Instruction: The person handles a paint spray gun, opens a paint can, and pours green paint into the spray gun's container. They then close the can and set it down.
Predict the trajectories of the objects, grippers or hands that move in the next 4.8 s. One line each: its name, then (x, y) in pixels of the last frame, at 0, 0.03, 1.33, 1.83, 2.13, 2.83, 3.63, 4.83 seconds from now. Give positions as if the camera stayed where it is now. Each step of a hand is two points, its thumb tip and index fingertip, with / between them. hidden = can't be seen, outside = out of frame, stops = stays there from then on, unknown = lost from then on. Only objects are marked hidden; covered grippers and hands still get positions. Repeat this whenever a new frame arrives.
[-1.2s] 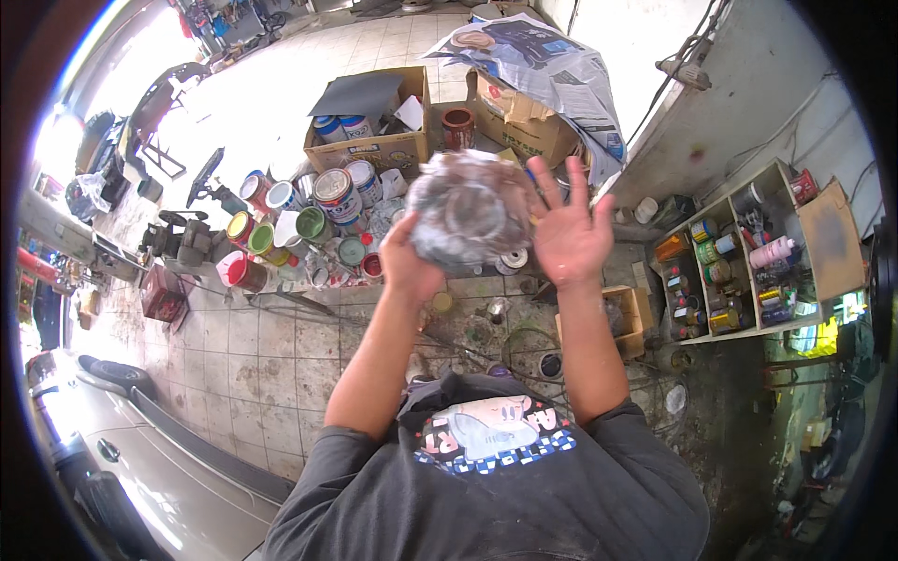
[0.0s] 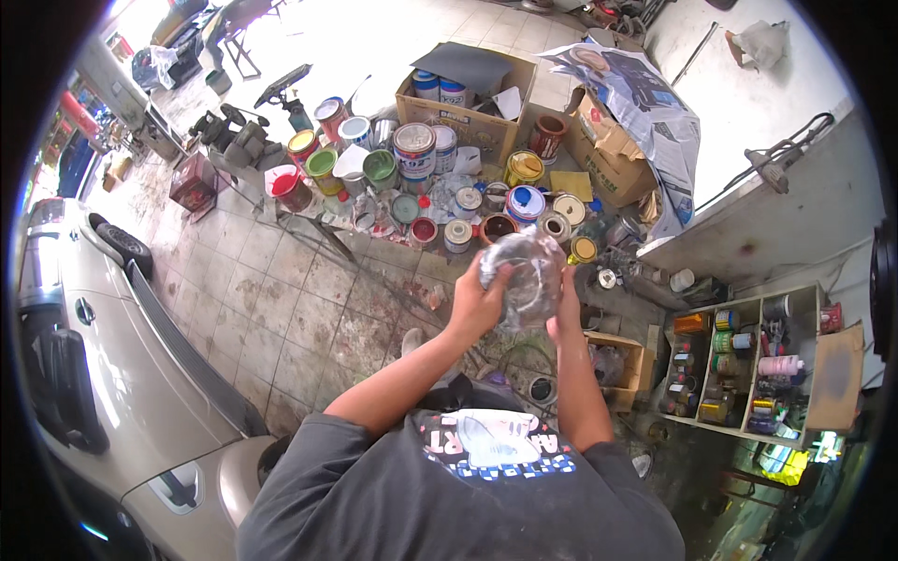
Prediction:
crumpled clear plastic wrap: (522, 280) (522, 281) (621, 171) (582, 187) stops
spray gun with green paint cup: (380, 168) (380, 168) (380, 168) (393, 188) (380, 185) (415, 206) (416, 220) (320, 243)
small paint can with white lid: (457, 236) (457, 236) (457, 236) (464, 240) (463, 238) (457, 212) (454, 220) (454, 222)
left hand: (513, 269)/(505, 245) (507, 266)/(497, 240) (442, 259)/(445, 256) (394, 208)/(376, 214) (387, 206)/(393, 208) (390, 215)/(386, 201) (390, 229)/(387, 215) (318, 260)/(318, 271)
right hand: (571, 262)/(544, 245) (573, 266)/(541, 252) (596, 162)/(622, 166) (449, 250)/(482, 238) (448, 241)/(479, 236) (451, 229)/(473, 199) (444, 234)/(471, 209) (445, 270)/(471, 259)

